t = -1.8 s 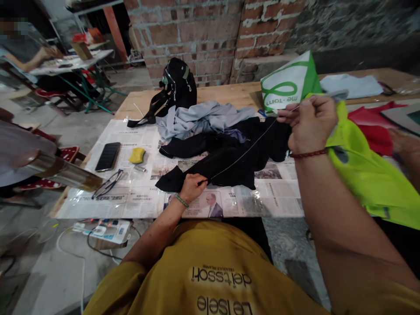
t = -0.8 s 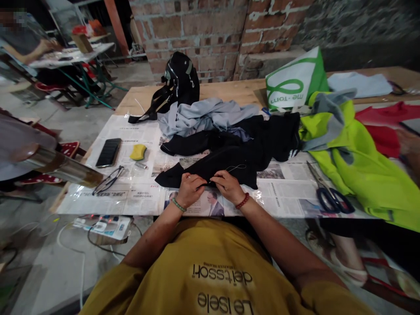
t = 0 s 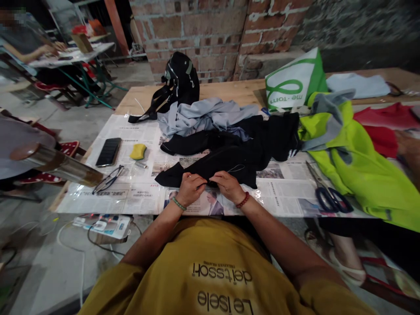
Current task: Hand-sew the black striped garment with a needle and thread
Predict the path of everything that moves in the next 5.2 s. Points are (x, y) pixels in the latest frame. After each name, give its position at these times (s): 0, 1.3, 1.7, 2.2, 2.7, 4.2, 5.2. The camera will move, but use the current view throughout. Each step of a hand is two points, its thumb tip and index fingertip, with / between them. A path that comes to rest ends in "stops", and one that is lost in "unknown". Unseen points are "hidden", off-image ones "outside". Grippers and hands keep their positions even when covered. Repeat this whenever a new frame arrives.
right hand: (217, 180)/(208, 180) (208, 170)/(211, 178) (208, 171)/(213, 178) (208, 172)/(212, 179) (207, 174)/(213, 181) (204, 181)/(205, 181) (205, 178)/(203, 178)

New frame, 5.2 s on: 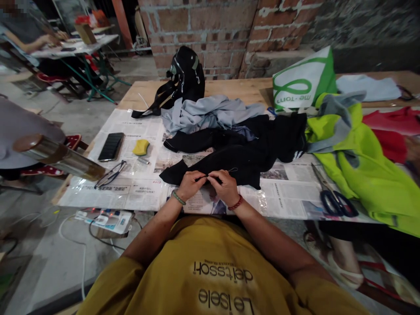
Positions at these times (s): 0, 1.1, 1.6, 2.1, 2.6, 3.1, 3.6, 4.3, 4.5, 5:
sewing needle with thread: (207, 177) (223, 165) (216, 152) (248, 114) (221, 157) (236, 160) (222, 183) (214, 184) (213, 184) (213, 179)
right hand: (209, 177)/(207, 177) (222, 160)/(221, 162) (226, 146)/(224, 148) (252, 118)/(243, 114) (225, 151)/(223, 154) (237, 156)/(236, 158) (226, 185)/(223, 185) (217, 187)/(215, 189) (215, 186)/(213, 188) (213, 184)/(211, 184)

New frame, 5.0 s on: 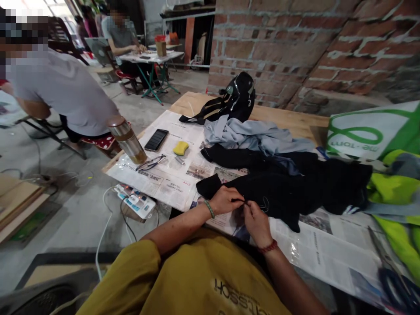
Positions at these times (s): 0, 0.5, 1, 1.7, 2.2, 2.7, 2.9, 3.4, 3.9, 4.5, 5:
black striped garment: (290, 186) (286, 186) (284, 187) (283, 189) (284, 190) (285, 195) (284, 194) (285, 194) (286, 186) (283, 191) (283, 190)
sewing needle with thread: (245, 200) (242, 198) (246, 196) (243, 197) (243, 199) (248, 202) (243, 202) (255, 203) (260, 191) (306, 165) (312, 163)
right hand: (245, 206)/(242, 205) (242, 205)/(242, 202) (248, 194)/(245, 191) (244, 197)/(243, 197) (244, 199)/(245, 198) (252, 198)/(252, 200) (247, 201)/(249, 200) (258, 195)/(260, 198) (272, 185)/(272, 185) (313, 165)/(308, 161) (321, 162)/(316, 158)

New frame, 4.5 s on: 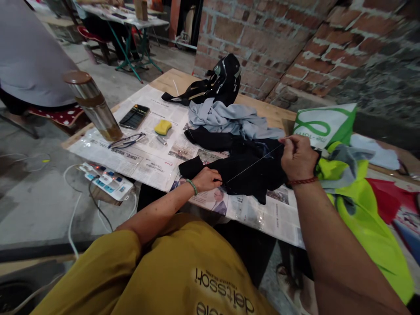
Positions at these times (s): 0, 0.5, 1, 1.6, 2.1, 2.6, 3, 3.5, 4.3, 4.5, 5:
sewing needle with thread: (282, 142) (287, 139) (248, 176) (248, 176) (248, 175) (253, 173) (236, 181) (228, 191) (225, 188) stops
left hand: (222, 182)/(222, 184) (222, 183)/(222, 183) (222, 188)/(223, 187) (181, 178)/(180, 179) (210, 203)/(217, 188) (219, 193)/(219, 193) (222, 197)/(219, 197) (220, 195)/(218, 196) stops
right hand: (288, 141)/(283, 138) (295, 137)/(290, 135) (251, 169)/(249, 171) (251, 170)/(248, 172) (251, 171)/(249, 171) (256, 170)/(251, 168) (242, 185)/(235, 181) (235, 194)/(227, 189) (227, 188)/(225, 181) (227, 183)/(227, 185) (224, 184)/(224, 189)

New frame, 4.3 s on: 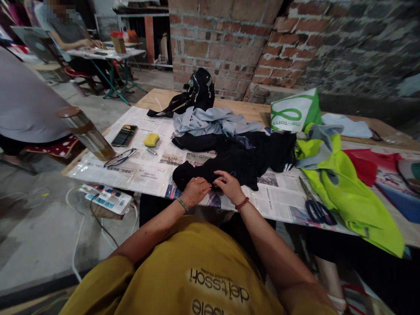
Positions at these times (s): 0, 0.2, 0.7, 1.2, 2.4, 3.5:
sewing needle with thread: (213, 182) (213, 181) (212, 181) (209, 181) (211, 185) (226, 166)
right hand: (215, 181)/(213, 175) (213, 176)/(214, 179) (212, 178)/(213, 183) (207, 181)/(209, 186) (213, 182)/(211, 182) (233, 158)/(234, 161)

